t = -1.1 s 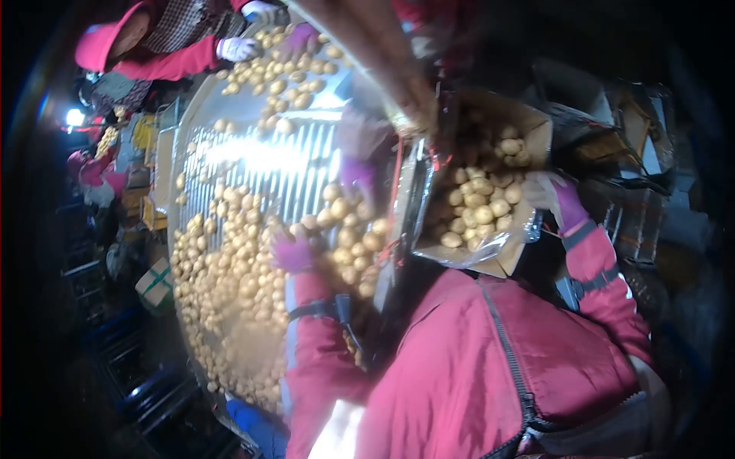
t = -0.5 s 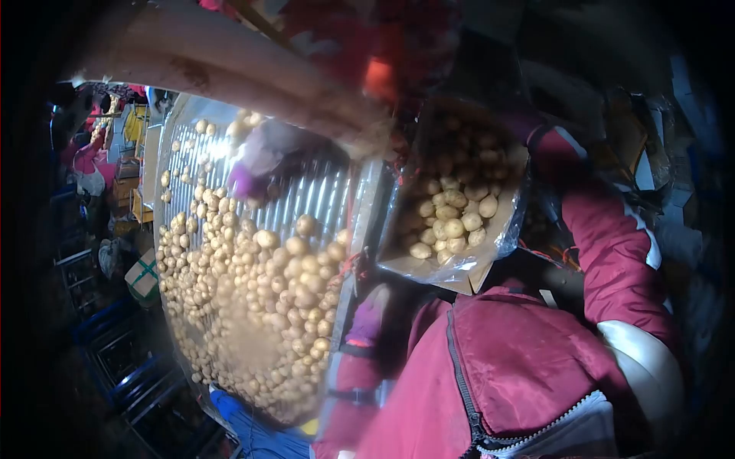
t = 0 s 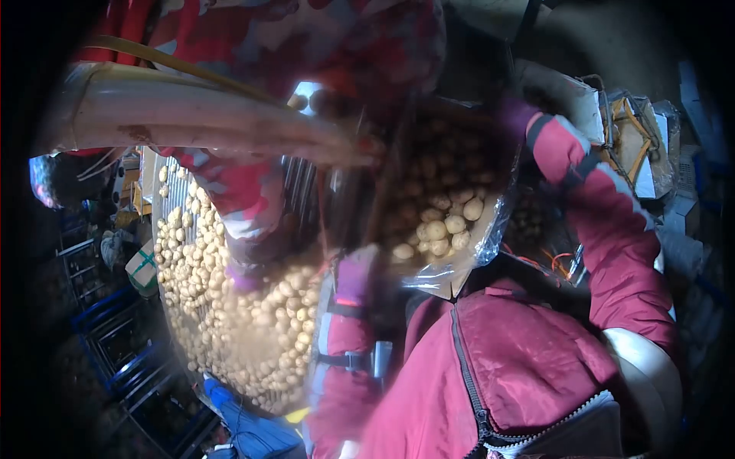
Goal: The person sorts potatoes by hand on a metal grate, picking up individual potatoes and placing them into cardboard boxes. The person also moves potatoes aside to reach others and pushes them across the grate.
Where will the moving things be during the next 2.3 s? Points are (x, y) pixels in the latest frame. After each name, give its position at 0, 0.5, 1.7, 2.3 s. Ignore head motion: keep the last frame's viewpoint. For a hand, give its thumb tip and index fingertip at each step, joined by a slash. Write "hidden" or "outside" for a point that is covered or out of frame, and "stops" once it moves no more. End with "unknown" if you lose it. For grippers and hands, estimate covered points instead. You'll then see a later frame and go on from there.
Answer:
left hand: (380, 260)/(381, 248) (398, 277)/(391, 270) (398, 289)/(390, 280) (406, 279)/(401, 273)
right hand: (471, 124)/(473, 115) (462, 185)/(450, 175) (471, 121)/(467, 111) (468, 126)/(477, 123)

